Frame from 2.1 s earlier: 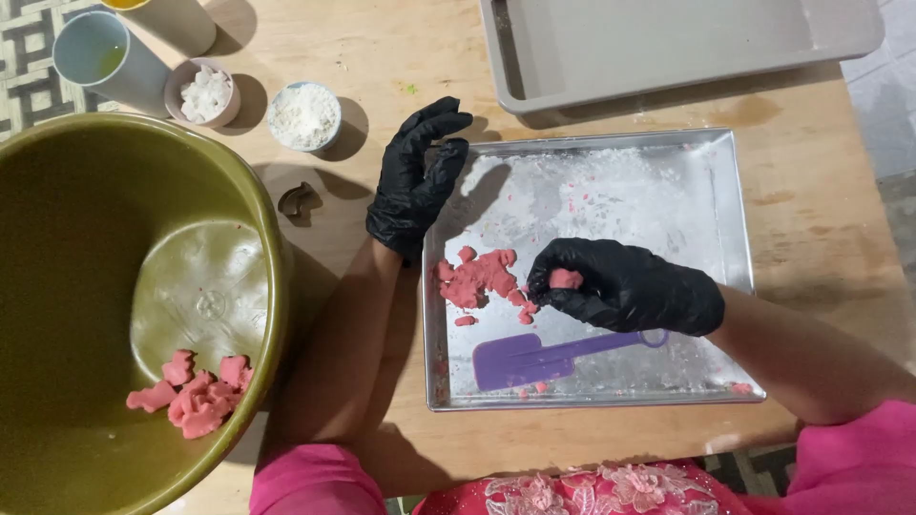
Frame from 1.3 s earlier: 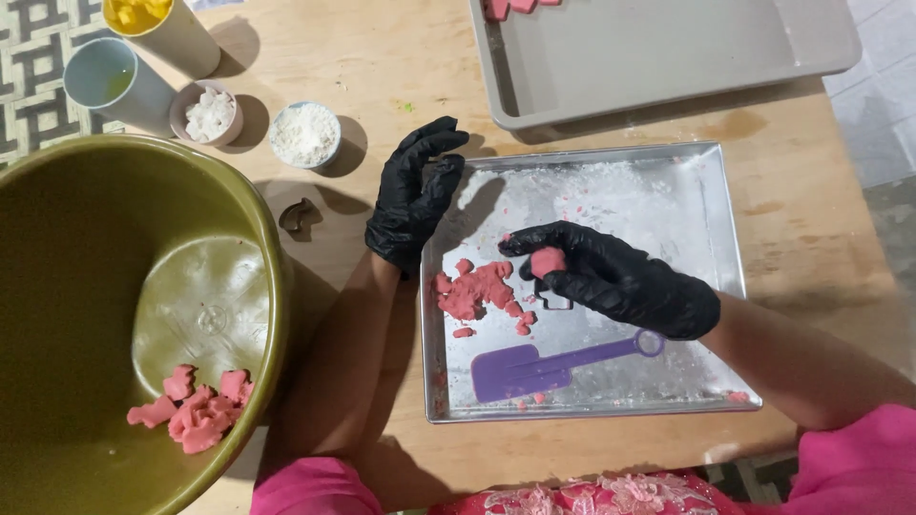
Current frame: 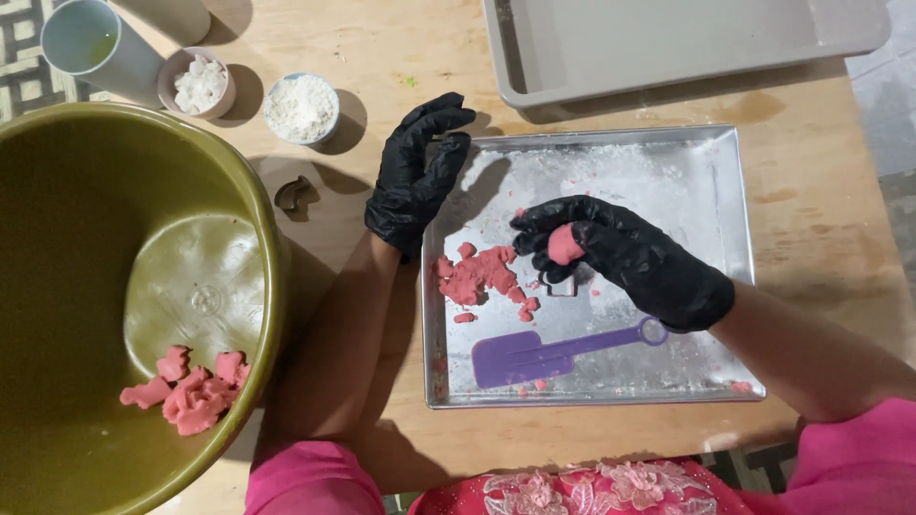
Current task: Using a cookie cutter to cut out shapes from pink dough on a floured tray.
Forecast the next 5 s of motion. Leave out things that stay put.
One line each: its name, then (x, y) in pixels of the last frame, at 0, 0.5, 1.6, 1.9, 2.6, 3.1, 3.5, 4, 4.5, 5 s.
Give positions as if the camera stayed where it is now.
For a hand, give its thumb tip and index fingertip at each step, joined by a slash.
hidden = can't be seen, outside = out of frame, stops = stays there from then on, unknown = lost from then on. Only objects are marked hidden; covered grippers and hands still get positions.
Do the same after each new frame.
small ball of pink dough: (564, 245) (554, 249) (535, 302) (548, 259) (556, 267) (556, 261) (555, 255) (554, 248) (566, 244) (578, 257)
small metal cookie cutter: (560, 283) (560, 283) (560, 283) (560, 283) (560, 283) (556, 287) (544, 260) (529, 254) stops
right hand: (571, 229)/(525, 218) (551, 258)/(522, 227) (543, 311)/(503, 286) (556, 259)/(527, 241) (544, 283)/(520, 258) (545, 311)/(547, 258) (551, 284)/(538, 246) (552, 261)/(522, 224) (552, 268)/(534, 234) (557, 266)/(541, 268)

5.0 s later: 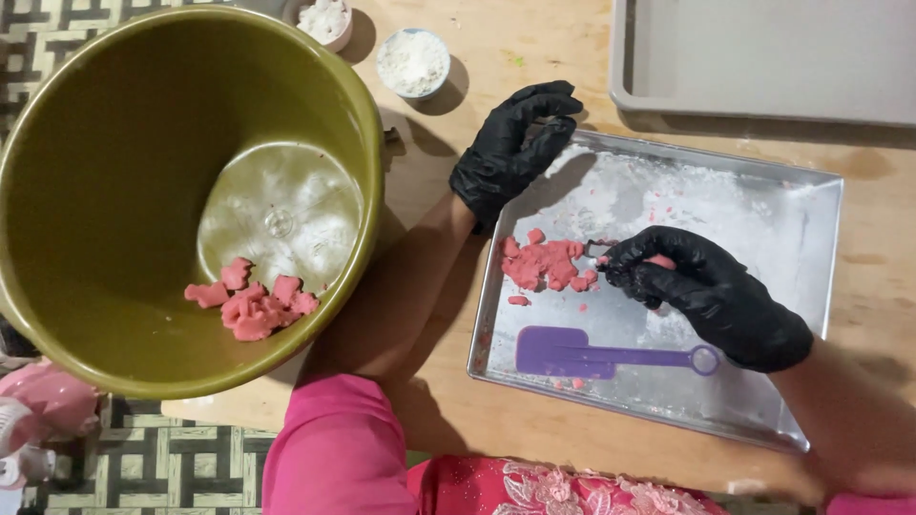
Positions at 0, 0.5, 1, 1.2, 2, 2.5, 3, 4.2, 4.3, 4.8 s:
small ball of pink dough: (660, 265) (649, 269) (641, 271) (643, 275) (619, 310) (606, 307) (614, 306) stops
right hand: (633, 269)/(613, 268) (630, 270)/(597, 251) (614, 282)/(593, 249) (615, 285)/(593, 262) (616, 326)/(594, 290) (608, 317)/(631, 315) (630, 262)/(627, 274) (628, 277)/(603, 244) (627, 292)/(598, 241) (631, 266)/(610, 224)

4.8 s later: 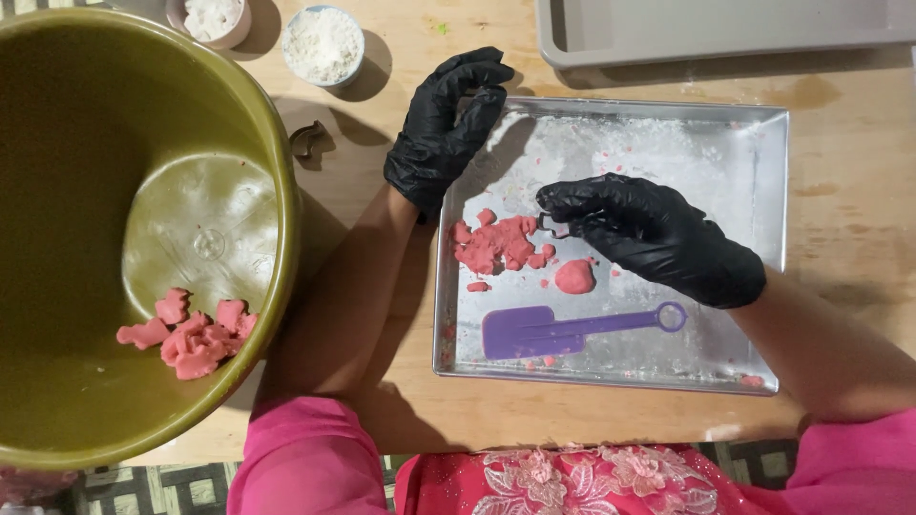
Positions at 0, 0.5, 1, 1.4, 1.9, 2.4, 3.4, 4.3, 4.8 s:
right hand: (582, 236)/(554, 195) (588, 240)/(543, 213) (573, 244)/(549, 220) (579, 340)/(573, 235) (573, 349)/(553, 263) (587, 344)/(565, 251) (584, 338)/(553, 261) (581, 346)/(544, 270) (580, 350)/(544, 267)

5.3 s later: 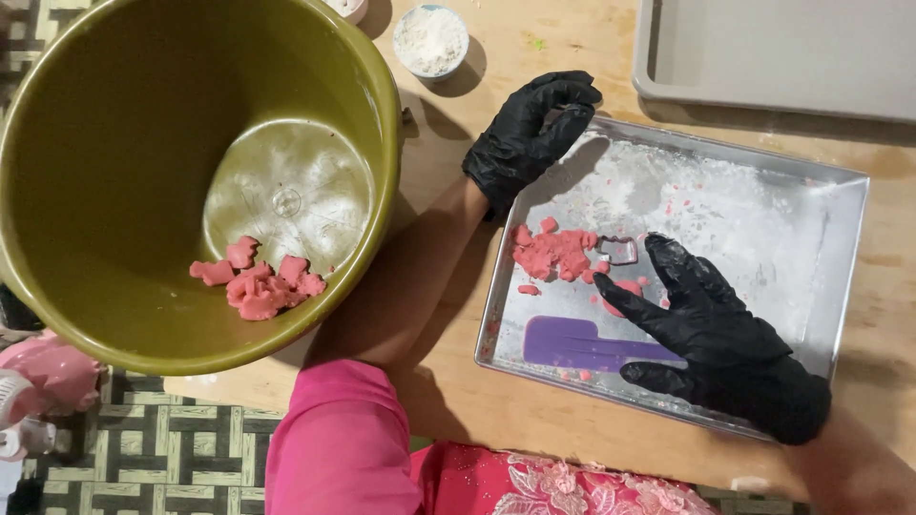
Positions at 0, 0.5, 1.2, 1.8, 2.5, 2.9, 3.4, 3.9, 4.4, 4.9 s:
purple spatula: (610, 348) (610, 348) (610, 348) (610, 348) (610, 348) (610, 348) (610, 348) (610, 348) (612, 344) (676, 312)
right hand: (621, 370)/(600, 281) (622, 371)/(602, 281) (620, 369)/(601, 283) (619, 371)/(601, 286) (626, 368)/(620, 269) (621, 372)/(606, 282) (625, 366)/(617, 273) (678, 346)/(615, 320) (658, 346)/(612, 310) (691, 340)/(670, 279)

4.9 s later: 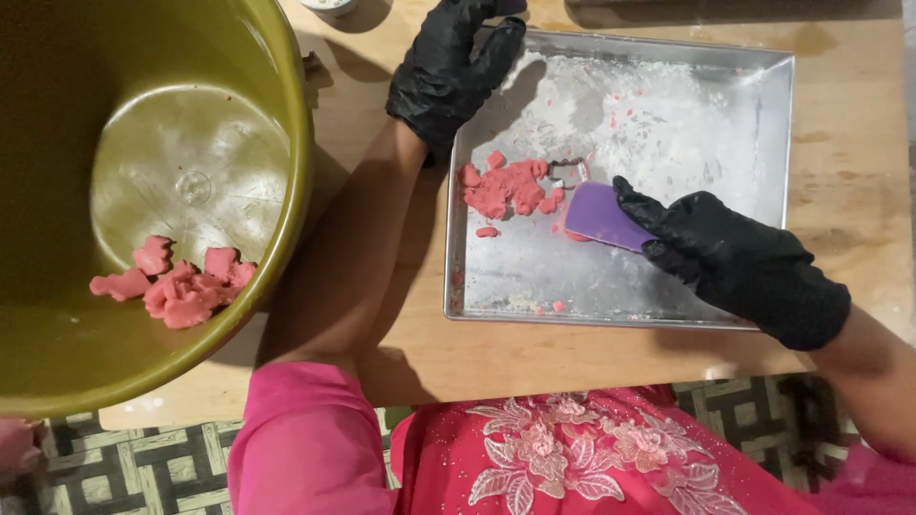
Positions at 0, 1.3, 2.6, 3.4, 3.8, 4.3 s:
purple spatula: (634, 227) (625, 211) (623, 226) (620, 228) (678, 159) (687, 145)
left hand: (511, 25)/(516, 4) (470, 309)/(466, 268) stops
right hand: (653, 252)/(623, 196) (662, 216)/(606, 185) (657, 247)/(627, 215) (663, 233)/(591, 204) (684, 195)/(666, 102) (704, 178)/(686, 96)

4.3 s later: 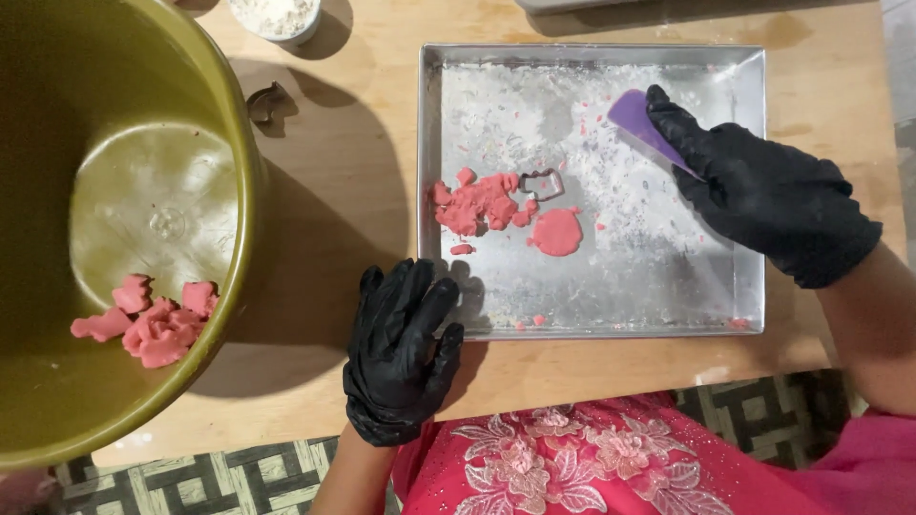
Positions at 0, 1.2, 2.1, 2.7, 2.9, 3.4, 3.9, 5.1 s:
purple spatula: (666, 147) (606, 247) (574, 293) stops
small metal cookie cutter: (541, 183) (541, 183) (541, 183) (538, 180) (561, 199) (556, 236) stops
right hand: (683, 181)/(660, 98) (605, 283)/(570, 227) (582, 309)/(541, 250) (550, 176)/(505, 140) (569, 215)/(526, 154) (581, 229)/(533, 210) (572, 250)/(530, 208) (609, 286)/(553, 270)

